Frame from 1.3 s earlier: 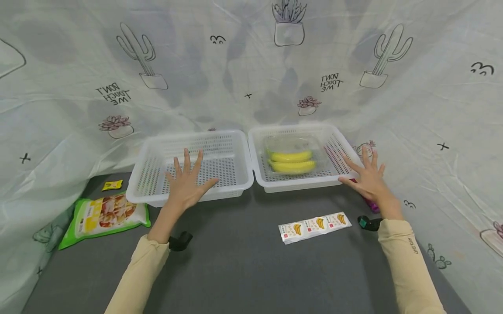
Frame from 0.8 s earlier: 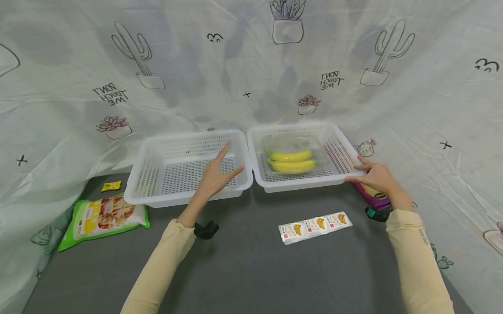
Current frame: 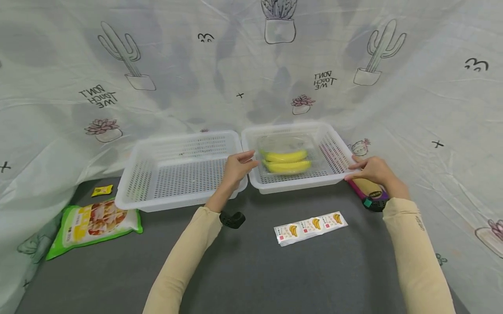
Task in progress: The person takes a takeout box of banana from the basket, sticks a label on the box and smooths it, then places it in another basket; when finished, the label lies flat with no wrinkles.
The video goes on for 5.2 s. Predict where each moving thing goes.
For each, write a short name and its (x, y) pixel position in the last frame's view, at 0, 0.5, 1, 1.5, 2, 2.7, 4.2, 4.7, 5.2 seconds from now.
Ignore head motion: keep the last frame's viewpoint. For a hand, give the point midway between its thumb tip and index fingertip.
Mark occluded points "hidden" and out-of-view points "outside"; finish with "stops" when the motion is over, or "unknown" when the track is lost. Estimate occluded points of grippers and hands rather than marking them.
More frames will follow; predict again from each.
left hand: (254, 156) (264, 157) (269, 155) (271, 157) (272, 158) (285, 159) (275, 164) (269, 167) (265, 176)

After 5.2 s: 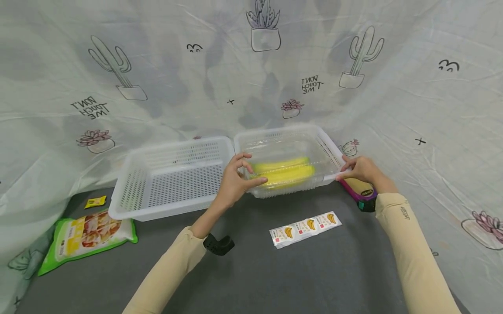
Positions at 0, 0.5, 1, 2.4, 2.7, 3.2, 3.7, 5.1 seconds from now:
clear plastic box of bananas: (283, 165) (282, 178) (277, 202) (235, 241) (222, 241) (205, 246) (199, 243) (196, 242)
left hand: (256, 179) (250, 200) (245, 230) (199, 277) (186, 279) (166, 285) (157, 277) (168, 265)

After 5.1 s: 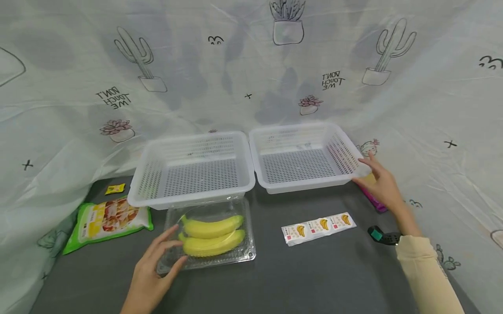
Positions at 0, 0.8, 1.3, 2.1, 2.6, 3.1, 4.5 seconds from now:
white banana label sticker: (296, 232) (296, 232) (296, 232) (296, 232) (296, 232) (296, 233) (303, 214)
left hand: (183, 254) (288, 243) (290, 234) (291, 236) (291, 236) (291, 236) (268, 247)
right hand: (355, 170) (330, 215) (315, 225) (304, 230) (299, 233) (301, 235) (310, 214)

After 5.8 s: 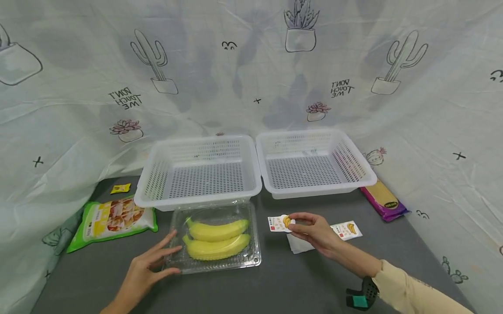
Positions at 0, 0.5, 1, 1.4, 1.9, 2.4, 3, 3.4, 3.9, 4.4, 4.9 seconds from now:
white banana label sticker: (281, 223) (266, 222) (248, 223) (235, 224) (223, 225) (217, 228) stops
right hand: (287, 224) (272, 223) (253, 224) (240, 225) (227, 224) (219, 223) (213, 223) (211, 225) (208, 231) (207, 219) (210, 250)

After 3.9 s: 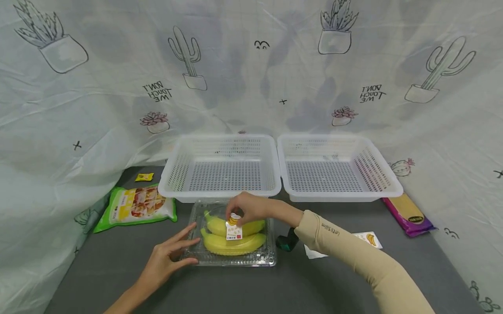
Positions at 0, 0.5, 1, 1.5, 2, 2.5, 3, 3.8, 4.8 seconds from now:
clear plastic box of bananas: (232, 233) (232, 233) (232, 233) (232, 233) (232, 233) (230, 234) (228, 237) (228, 222) (232, 183)
white banana label sticker: (234, 227) (234, 227) (234, 226) (235, 228) (235, 228) (236, 228) (235, 228) (236, 209) (237, 174)
left hand: (195, 253) (195, 253) (196, 253) (173, 209) (170, 198) stops
right hand: (227, 227) (227, 215) (229, 246) (250, 267) (249, 256) (250, 257) (253, 257) (257, 237) (255, 197)

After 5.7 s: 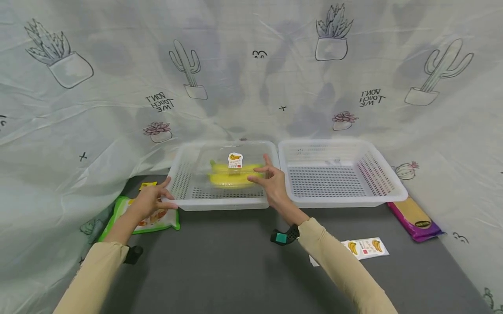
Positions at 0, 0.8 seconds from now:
right hand: (248, 174) (243, 185)

